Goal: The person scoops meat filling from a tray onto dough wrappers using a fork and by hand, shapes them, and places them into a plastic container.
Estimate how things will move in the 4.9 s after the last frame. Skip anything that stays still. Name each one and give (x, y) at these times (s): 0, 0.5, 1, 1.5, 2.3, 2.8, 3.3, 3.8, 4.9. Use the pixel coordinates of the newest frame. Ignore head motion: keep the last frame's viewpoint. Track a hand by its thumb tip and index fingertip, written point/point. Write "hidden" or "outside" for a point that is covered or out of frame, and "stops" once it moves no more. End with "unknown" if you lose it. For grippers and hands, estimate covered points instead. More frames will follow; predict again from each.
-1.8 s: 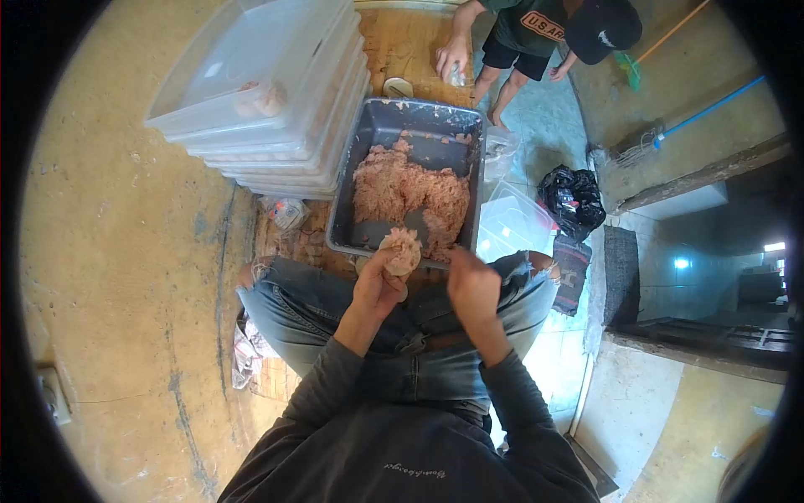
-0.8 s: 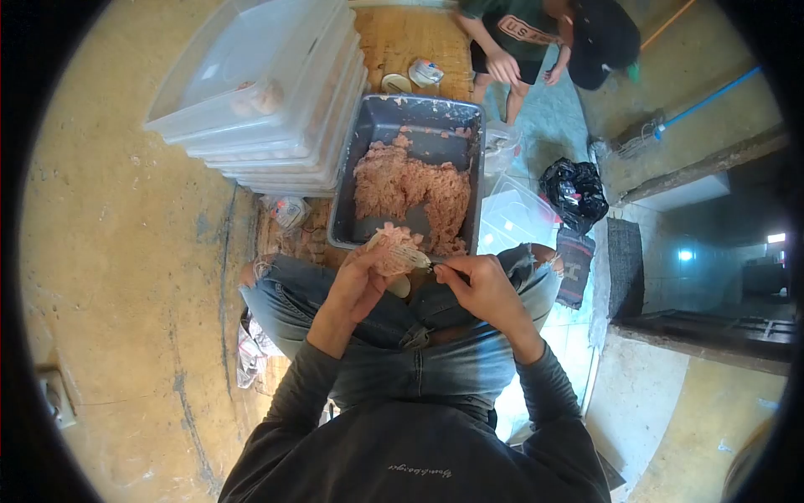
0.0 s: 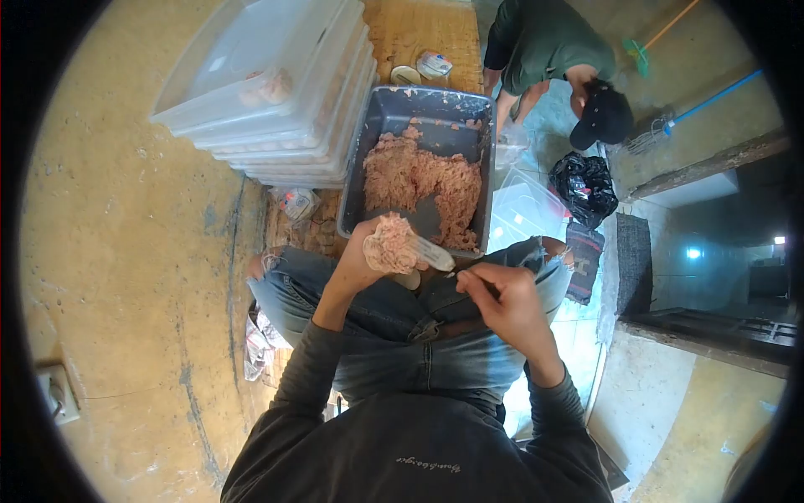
metal fork: (448, 269) (432, 264) (422, 261) (433, 263) (413, 271) (406, 259) (401, 264) (438, 257) (408, 270)
dough wrapper with meat filling: (391, 245) (401, 264) (380, 240) (390, 229) (367, 249) (381, 248) (384, 255) (363, 249) (378, 252)
left hand: (416, 262)/(409, 230) (436, 294)/(449, 257) (422, 272)/(432, 226) (429, 252)/(409, 214) (405, 274)/(403, 203) (395, 260)/(388, 243) (403, 266)/(393, 250) (405, 271)/(389, 252) (409, 262)/(396, 250)
right hand: (462, 278)/(468, 284) (446, 273)/(447, 276) (439, 273)/(442, 271) (441, 271)/(439, 272) (431, 286)/(431, 281) (428, 263)/(436, 262) (421, 267)/(443, 277) (457, 266)/(463, 275) (425, 280)/(437, 288)

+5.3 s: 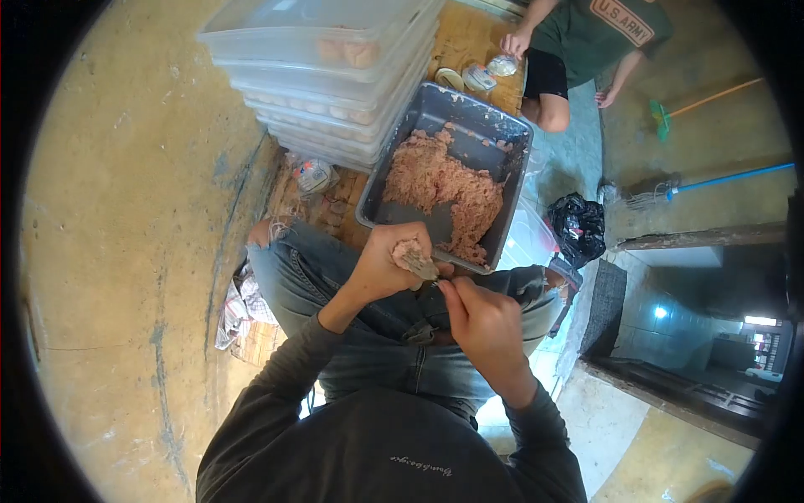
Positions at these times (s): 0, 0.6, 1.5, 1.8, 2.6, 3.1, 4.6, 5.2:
metal fork: (432, 277) (444, 287) (442, 254) (441, 243) (441, 287) (456, 289) (433, 320) hidden
dough wrapper with meat filling: (408, 254) (411, 267) (342, 260) (378, 236) (404, 261) (403, 261) (360, 8) (326, 47)
left hand: (427, 269)/(419, 255) (439, 293)/(424, 275) (369, 266)/(377, 246) (398, 242)/(394, 211) (435, 290)/(424, 269) (438, 292)/(437, 265) (360, 22)/(382, 17) (328, 116)/(345, 110)
right hand: (451, 289)/(464, 301) (459, 296)/(480, 310) (404, 174)/(414, 181) (457, 246)/(464, 245) (458, 293)/(477, 302) (472, 296)/(485, 304) (447, 328)/(446, 335) (419, 178)/(421, 181)

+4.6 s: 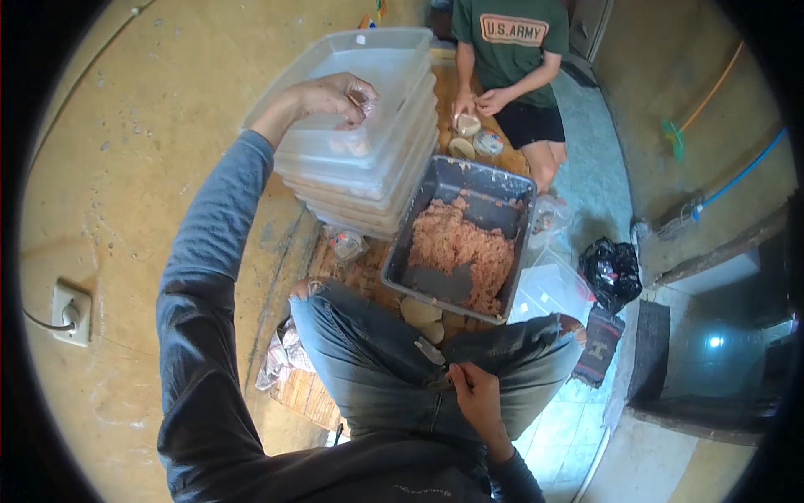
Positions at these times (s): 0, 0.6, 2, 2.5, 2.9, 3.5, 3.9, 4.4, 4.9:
metal fork: (441, 362) hidden (462, 274) (453, 306) (516, 326) (469, 289) (519, 326) (453, 303) (493, 288)
dough wrapper with meat filling: (359, 103) (340, 139) stops
dough wrapper with meat filling: hidden hidden (409, 286) (420, 290) (419, 279) (439, 283) (428, 281) (427, 288) (442, 284)
left hand: (356, 119)/(374, 111) (323, 200)/(335, 195) (401, 279)/(410, 276) (431, 290)/(436, 282) (416, 274)/(422, 265) (438, 280)/(441, 270) (423, 272)/(435, 266) (427, 277)/(439, 262) (432, 274)/(451, 266)
right hand: (453, 368)/(453, 376) (435, 242)/(438, 245) (469, 282)/(464, 287) (464, 308)/(465, 311) (529, 340)/(528, 325) (477, 303)/(477, 297) (527, 334)/(525, 337) (469, 305)/(472, 310) (499, 306)/(502, 306)

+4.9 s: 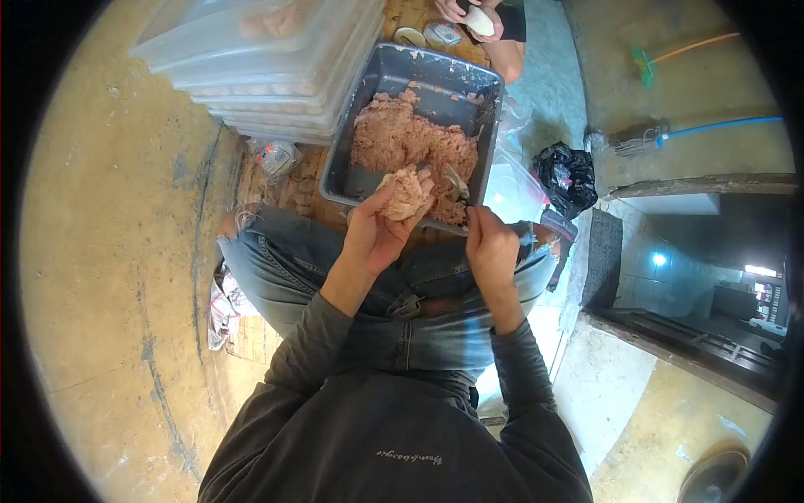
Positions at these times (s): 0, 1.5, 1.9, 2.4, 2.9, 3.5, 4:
metal fork: (464, 196) (438, 213) (470, 209) (454, 218) (402, 219) (398, 215) (391, 235)
dough wrapper with meat filling: (402, 195) (380, 181) (380, 189) (379, 195) (362, 206) (355, 197) (342, 208)
left hand: (388, 183)/(410, 171) (401, 210)/(398, 179) (421, 203)/(431, 152) (425, 236)/(416, 195) (403, 241)/(428, 189) (393, 233)/(410, 203) (379, 242)/(404, 174)
right hand: (472, 218)/(475, 218) (455, 221)/(458, 229) (477, 222)/(478, 231) (457, 239)/(456, 240) (422, 240)/(422, 237) (420, 228)/(421, 225) (408, 251)/(411, 250)

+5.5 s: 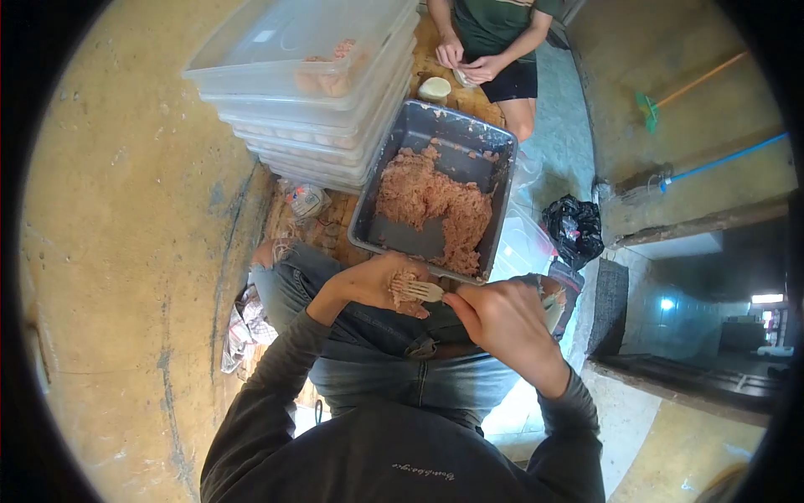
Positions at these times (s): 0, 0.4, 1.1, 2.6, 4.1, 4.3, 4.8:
metal fork: (437, 296) (441, 296) (460, 304) (445, 304) (462, 300) (445, 291) (381, 281)
dough wrapper with meat filling: (407, 288) (413, 283) (412, 275) (416, 280) (420, 274) (403, 262) (289, 144)
left hand: (421, 318)/(425, 296) (427, 318)/(445, 286) (436, 295)/(424, 275) (437, 313)/(430, 287) (447, 304)/(441, 282) (446, 282)/(429, 262) (289, 183)/(309, 115)
right hand: (452, 298)/(469, 306) (460, 304)/(468, 305) (472, 309)/(478, 314) (462, 322)/(468, 312) (477, 312)/(480, 312) (461, 305)/(460, 300) (390, 290)/(389, 281)

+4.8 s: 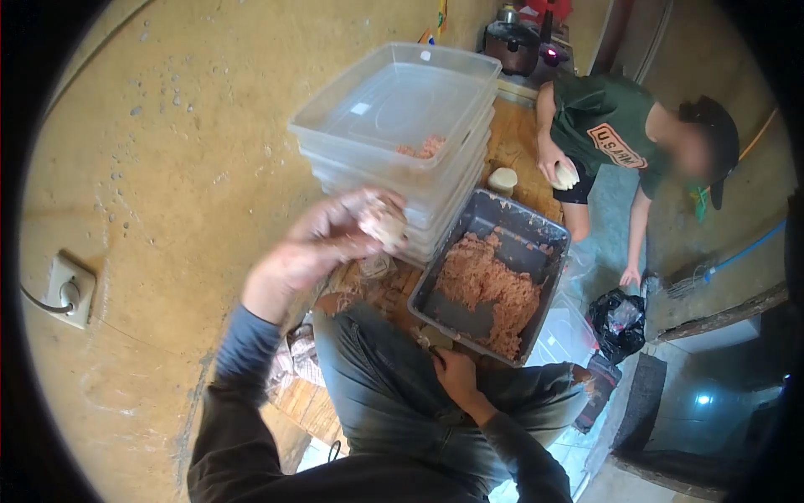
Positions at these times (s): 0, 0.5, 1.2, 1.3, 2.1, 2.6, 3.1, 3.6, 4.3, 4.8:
metal fork: (428, 348) (425, 344) (468, 285) (472, 281) (457, 269) (460, 325) (460, 291) (457, 313) (471, 350) (471, 358)
dough wrapper with meat filling: (383, 224) (377, 137) (378, 153) stops
dough wrapper with meat filling: hidden hidden (416, 334) (413, 329) (407, 311) (445, 311) (372, 293) (417, 299) (444, 320) (442, 343)
left hand: (380, 255)/(401, 204) (359, 153)/(382, 141) (406, 304)/(438, 319) (411, 307)/(434, 315) (400, 299)/(415, 298) (428, 291)/(458, 286) (358, 281)/(382, 273) (396, 281)/(422, 274) (432, 292)/(464, 297) (459, 353)/(461, 324)
right hand: (435, 358)/(435, 350) (430, 352)/(437, 348) (470, 297)/(473, 295) (474, 285)/(478, 285) (460, 271)/(465, 275) (469, 355)/(463, 331) (468, 296)/(469, 291) (469, 316)/(470, 315) (487, 353)/(488, 355) (490, 367)/(487, 372)

